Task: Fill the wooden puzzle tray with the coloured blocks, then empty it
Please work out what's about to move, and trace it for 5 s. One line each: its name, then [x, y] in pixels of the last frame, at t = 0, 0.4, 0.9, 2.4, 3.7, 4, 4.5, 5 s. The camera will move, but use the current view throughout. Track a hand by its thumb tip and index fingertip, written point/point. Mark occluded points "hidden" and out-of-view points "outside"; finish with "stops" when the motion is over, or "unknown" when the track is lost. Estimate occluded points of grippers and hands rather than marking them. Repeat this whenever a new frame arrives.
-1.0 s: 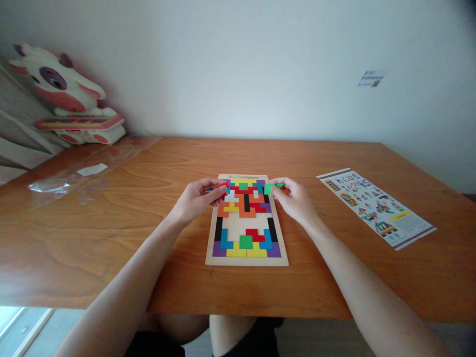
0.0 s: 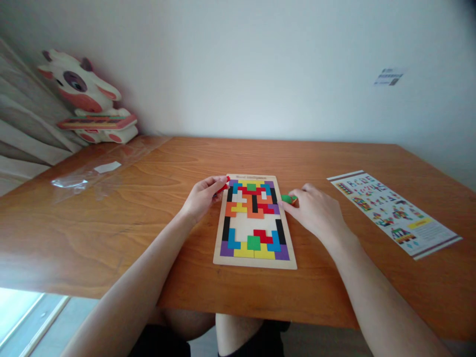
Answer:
red Z-shaped block: [226, 182] [227, 186] [233, 186] [186, 189] stops
red Z-shaped block: [263, 236] [263, 236] [260, 235] hidden [294, 204] [294, 204] [294, 204] [300, 203]
left hand: [228, 179]/[227, 184] [230, 181]/[229, 186] [233, 184]/[232, 189] [262, 244]/[258, 238] [252, 238]/[262, 221] [252, 241]/[261, 222] [252, 238]/[261, 214] [251, 238]/[261, 213]
right hand: [280, 201]/[290, 203] [255, 247]/[257, 234] [256, 249]/[260, 232] [268, 210]/[278, 205] [276, 208]/[277, 195] [274, 211]/[278, 207] [278, 208]/[284, 207] [281, 208]/[286, 206]

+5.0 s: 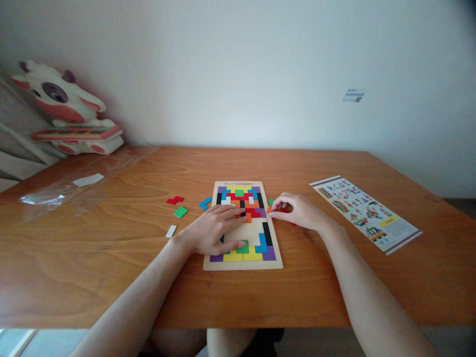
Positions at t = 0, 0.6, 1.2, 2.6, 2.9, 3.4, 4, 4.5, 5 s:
green square block: [271, 202] [271, 202] [278, 202] [253, 228] [252, 233] [253, 234] [254, 241] stops
green square block: [181, 212] [190, 211] [199, 209] [231, 233] [231, 237] [232, 241] stops
red Z-shaped block: [286, 209] [291, 220] stops
left hand: [242, 247]/[251, 221] [191, 208]/[188, 203] [200, 211]/[200, 209] [232, 229]/[238, 231] [234, 234]/[241, 235] [234, 241]/[236, 239] [231, 236]/[235, 237] [212, 196]/[213, 194] [216, 204]/[216, 205]
right hand: [269, 215]/[274, 213] [275, 204]/[274, 198] [277, 205]/[277, 200] [251, 228]/[250, 226] [249, 234]/[250, 231] [252, 236]/[253, 232] [251, 240]/[250, 238] [272, 197]/[271, 197] [274, 219]/[275, 210]

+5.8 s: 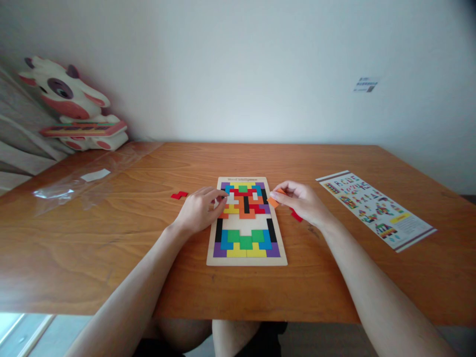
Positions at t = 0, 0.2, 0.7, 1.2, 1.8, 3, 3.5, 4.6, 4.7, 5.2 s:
orange L-shaped block: [274, 200] [271, 198] [250, 207] [242, 205] [239, 205] [228, 224] stops
left hand: [224, 200]/[226, 198] [221, 198]/[224, 196] [237, 205]/[238, 203] [243, 214]/[243, 211] [238, 209]/[238, 199] [229, 220]/[221, 211] [236, 216]/[231, 209] [189, 192]/[177, 196] [192, 191]/[181, 196] [195, 192]/[200, 191]
right hand: [271, 195]/[273, 196] [269, 195]/[273, 189] [252, 204]/[250, 196] [246, 210]/[244, 204] [244, 214]/[243, 206] [235, 228]/[231, 223] [263, 198]/[259, 199] [284, 194]/[285, 194] [283, 196]/[285, 194] [288, 201]/[289, 193]

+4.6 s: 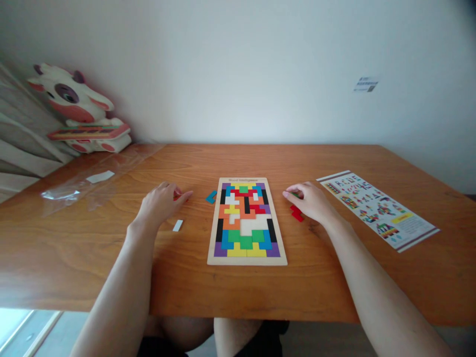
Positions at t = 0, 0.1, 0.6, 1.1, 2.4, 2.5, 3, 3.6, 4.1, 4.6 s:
green square block: [295, 194] [294, 195] [288, 196] [286, 195] [283, 193] [283, 192] [282, 191] [277, 193] stops
left hand: [191, 192]/[179, 197] [194, 192]/[183, 197] [196, 193]/[202, 191] [201, 196]/[207, 194] [197, 192]/[205, 187] [202, 194]/[209, 189] [203, 194]/[209, 190] [158, 176]/[151, 187] [218, 196]/[219, 191] [240, 221]/[246, 211]
right hand: [285, 194]/[286, 195] [284, 196]/[286, 195] [289, 201]/[290, 193] [286, 199]/[286, 194] [284, 196]/[282, 193] [284, 196]/[283, 194] [287, 193]/[284, 192] [290, 187]/[287, 193] [268, 214]/[264, 206] [268, 213]/[264, 205]

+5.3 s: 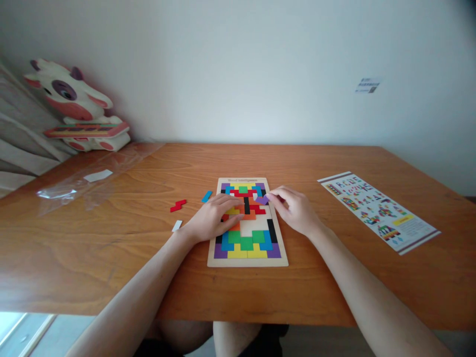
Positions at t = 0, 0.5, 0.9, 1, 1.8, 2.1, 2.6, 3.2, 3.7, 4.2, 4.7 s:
small purple block: [262, 199] [238, 198] [234, 198] [234, 200] [241, 207] [240, 207] [231, 217] [232, 219] [236, 217] hidden hidden
left hand: [241, 217]/[246, 206] [235, 201]/[237, 199] [231, 201]/[230, 193] [232, 202]/[232, 194] [238, 212]/[237, 208] [239, 214]/[236, 212] [225, 209]/[234, 206] [232, 213]/[238, 209] [235, 213]/[239, 211] [236, 216]/[243, 214] [243, 228]/[258, 221]
right hand: [269, 197]/[265, 201] [264, 196]/[260, 199] [264, 198]/[262, 201] [262, 200]/[260, 204] [245, 213]/[242, 213] [246, 210]/[240, 208] [235, 213]/[231, 214] [237, 216]/[234, 217] [271, 187]/[267, 189] [284, 189]/[282, 191] [260, 214]/[262, 209]

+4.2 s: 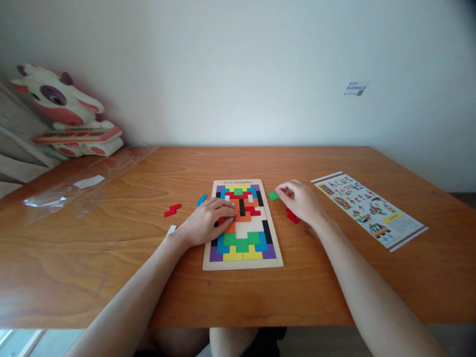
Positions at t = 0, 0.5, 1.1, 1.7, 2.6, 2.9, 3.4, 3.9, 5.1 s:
red Z-shaped block: [292, 216] [292, 216] [292, 216] [292, 216] [292, 216] [292, 216] [289, 211] [277, 208] [278, 211]
red notched block: [252, 210] [252, 210] [261, 196] [239, 207] [202, 183] [190, 185] [173, 184] [185, 184] hidden
left hand: [231, 219]/[238, 217] [238, 231]/[253, 223] [241, 233]/[251, 227] [239, 211]/[239, 211] [205, 182]/[206, 184] [193, 178]/[195, 178] [175, 177]/[176, 176] [186, 178]/[188, 177] [204, 203]/[204, 193]
right hand: [278, 190]/[277, 192] [255, 216]/[257, 211] [263, 201]/[265, 201] [243, 214]/[245, 213] [273, 196]/[272, 192] [278, 188]/[276, 189] [287, 220]/[291, 213] [276, 208]/[278, 205] [276, 210]/[278, 208]

